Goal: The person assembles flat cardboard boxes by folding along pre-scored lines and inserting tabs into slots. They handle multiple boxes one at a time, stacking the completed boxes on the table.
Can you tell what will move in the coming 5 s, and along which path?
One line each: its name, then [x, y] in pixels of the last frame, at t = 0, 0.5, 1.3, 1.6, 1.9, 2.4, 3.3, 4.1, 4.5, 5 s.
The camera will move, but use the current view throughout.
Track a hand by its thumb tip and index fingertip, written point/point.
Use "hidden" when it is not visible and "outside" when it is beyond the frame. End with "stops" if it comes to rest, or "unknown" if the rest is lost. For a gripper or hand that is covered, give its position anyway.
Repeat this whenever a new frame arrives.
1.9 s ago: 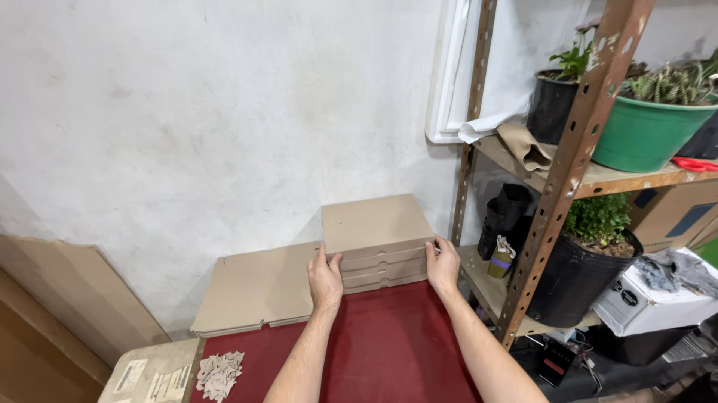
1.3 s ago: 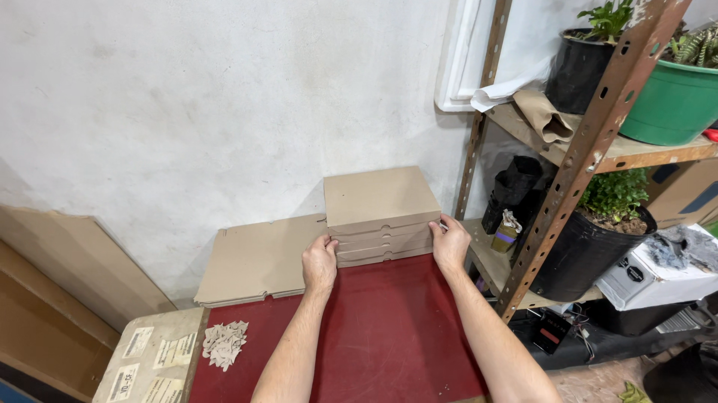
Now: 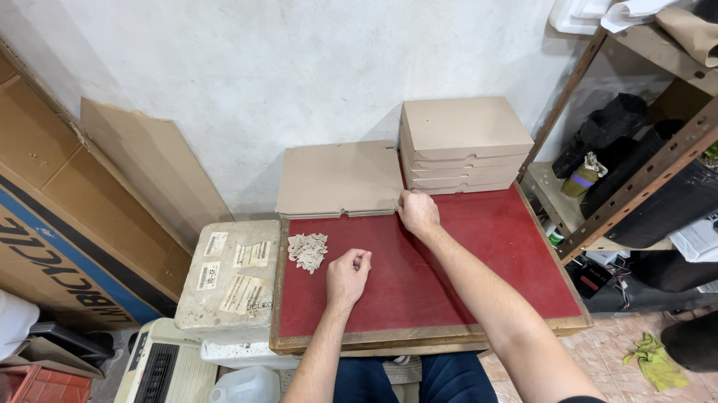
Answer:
die-cut cardboard box blank with slots: [340, 177] [341, 182] [340, 177] [338, 186] [346, 228] [425, 282] [428, 286] stops
left hand: [368, 256]/[369, 258] [368, 258]/[370, 262] [366, 255]/[368, 256] [271, 242]/[289, 236] [258, 233]/[269, 231] [366, 276]/[341, 267] [413, 256]/[394, 233] [412, 258]/[404, 232] stops
right hand: [398, 208]/[402, 205] [399, 208]/[404, 206] [394, 198]/[397, 193] [404, 205]/[403, 197] [426, 238]/[419, 232] [471, 264]/[484, 250] [422, 254]/[428, 230] [424, 254]/[426, 227] [423, 256]/[426, 229] [419, 261]/[423, 227]

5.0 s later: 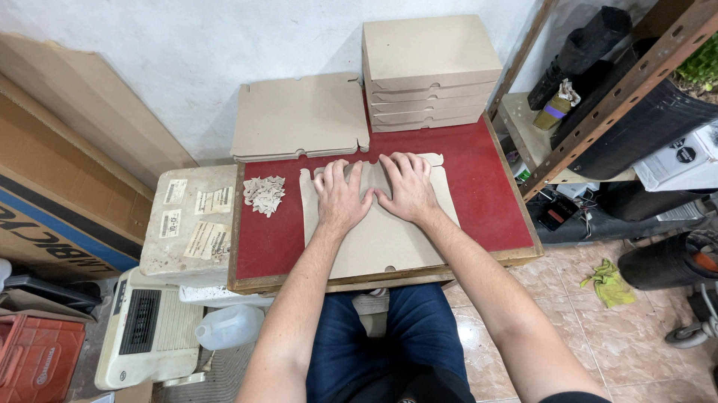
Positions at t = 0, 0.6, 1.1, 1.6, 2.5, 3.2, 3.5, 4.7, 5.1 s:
die-cut cardboard box blank with slots: [379, 218] [380, 218] [380, 220] [382, 223] [382, 220] [374, 255] [377, 254] [384, 259] [384, 261]
left hand: [369, 190]/[359, 163] [368, 190]/[359, 163] [367, 189]/[362, 175] [371, 196]/[363, 187] [348, 200]/[331, 186] [354, 209]/[335, 171] [356, 209]/[348, 176] [358, 198]/[353, 177] [357, 194]/[355, 189]
right hand: [377, 192]/[380, 157] [379, 192]/[382, 158] [386, 184]/[382, 173] [386, 193]/[381, 185] [425, 176]/[425, 172] [359, 189]/[348, 177] [369, 196]/[381, 178] [368, 205]/[371, 178] [376, 192]/[374, 182]

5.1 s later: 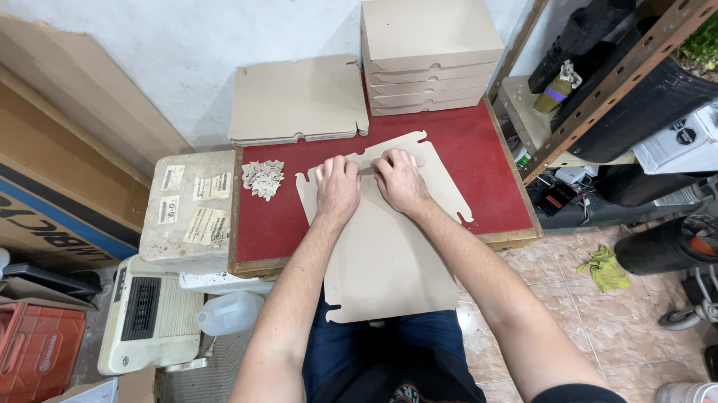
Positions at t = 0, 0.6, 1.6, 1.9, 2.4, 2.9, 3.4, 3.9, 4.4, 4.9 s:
die-cut cardboard box blank with slots: [385, 244] [387, 242] [412, 227] [408, 221] [408, 216] [405, 217] [407, 215] stops
left hand: [357, 177]/[355, 173] [354, 187]/[357, 174] [368, 183]/[356, 186] [369, 183]/[356, 173] [350, 179]/[352, 184] [355, 192]/[352, 193] [357, 198]/[347, 196] stops
right hand: [376, 175]/[374, 166] [389, 179]/[387, 175] [417, 180]/[428, 165] [397, 177]/[392, 160] [368, 179]/[370, 174] [392, 172]/[394, 173] [422, 172]/[416, 167] [465, 168]/[455, 162] [465, 155]/[459, 149] [467, 162]/[455, 159]

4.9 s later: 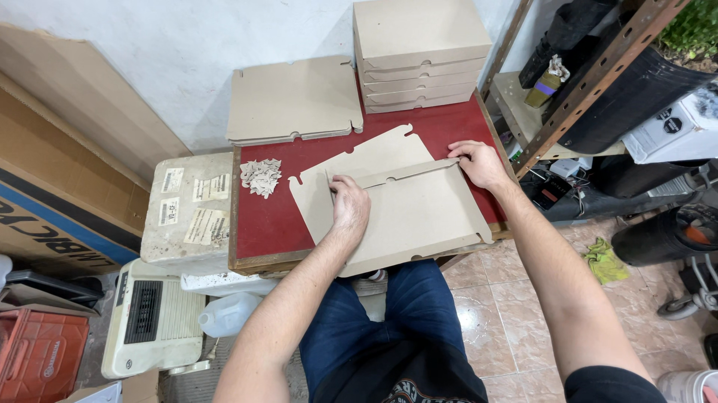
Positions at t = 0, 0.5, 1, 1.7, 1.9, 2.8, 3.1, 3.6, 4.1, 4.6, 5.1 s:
die-cut cardboard box blank with slots: [408, 214] [409, 213] [402, 216] [404, 214] [403, 214] [402, 214] [401, 213] [410, 208] [382, 219] [382, 227] [378, 230]
left hand: [355, 196]/[346, 192] [355, 196]/[346, 192] [348, 195]/[344, 184] [350, 180]/[347, 185] [318, 164]/[316, 172] [275, 168]/[239, 153] [280, 167]/[246, 146] [332, 164]/[331, 162] [331, 179]/[322, 157] [332, 170]/[327, 150] [331, 170]/[341, 169]
right hand: [461, 158]/[449, 155] [456, 158]/[450, 153] [412, 153]/[409, 148] [357, 183]/[357, 182] [358, 185]/[361, 183] [359, 186]/[362, 186] [362, 191]/[361, 179] [358, 200]/[357, 196] [350, 222]/[346, 217] [361, 177]/[353, 155] [358, 176]/[354, 154]

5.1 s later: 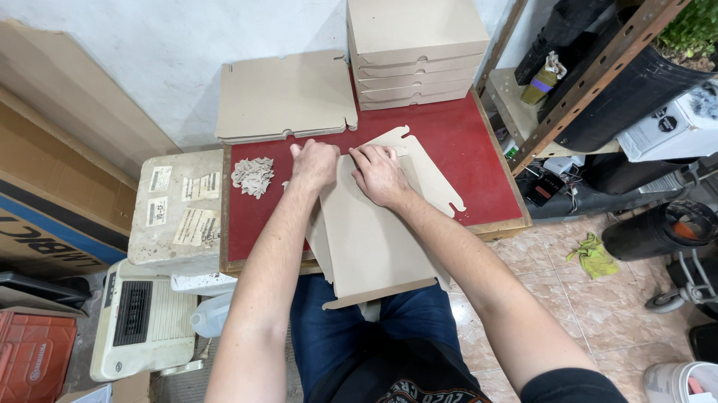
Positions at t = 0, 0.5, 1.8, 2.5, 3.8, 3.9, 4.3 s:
die-cut cardboard box blank with slots: [376, 228] [381, 230] [397, 230] [407, 214] [408, 214] [408, 214] [413, 210]
left hand: [327, 167]/[337, 166] [342, 184]/[339, 183] [369, 179]/[354, 162] [343, 171]/[346, 162] [342, 177]/[344, 169] [342, 177]/[345, 166] [342, 172]/[345, 173]
right hand: [355, 173]/[351, 151] [357, 170]/[361, 173] [377, 172]/[369, 162] [362, 168]/[358, 166] [367, 172]/[363, 166] [370, 172]/[372, 168] [366, 172]/[375, 171]

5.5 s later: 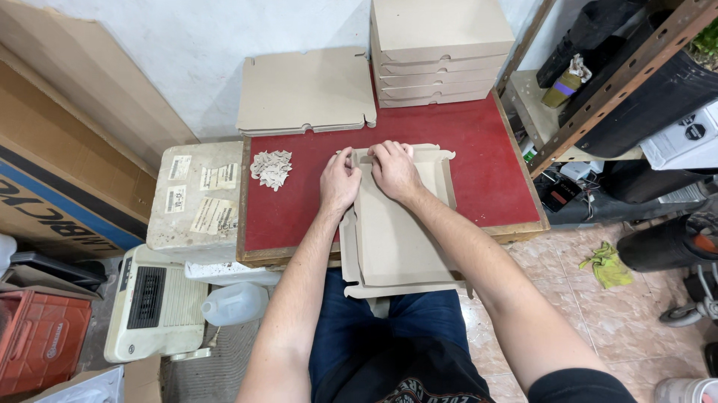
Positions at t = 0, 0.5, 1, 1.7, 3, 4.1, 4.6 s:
die-cut cardboard box blank with slots: [406, 224] [403, 223] [403, 222] [405, 224] [406, 224] [427, 205] [425, 206]
left hand: [355, 170]/[352, 149] [351, 168]/[353, 157] [354, 164]/[361, 152] [360, 166]/[369, 155] [360, 166]/[363, 157] [359, 171]/[362, 159] [355, 169]/[360, 164]
right hand: [375, 160]/[370, 155] [373, 164]/[371, 162] [374, 163]/[372, 159] [378, 162]/[371, 155] [366, 165]/[382, 163] [375, 177]/[370, 166] [375, 167]/[372, 167]

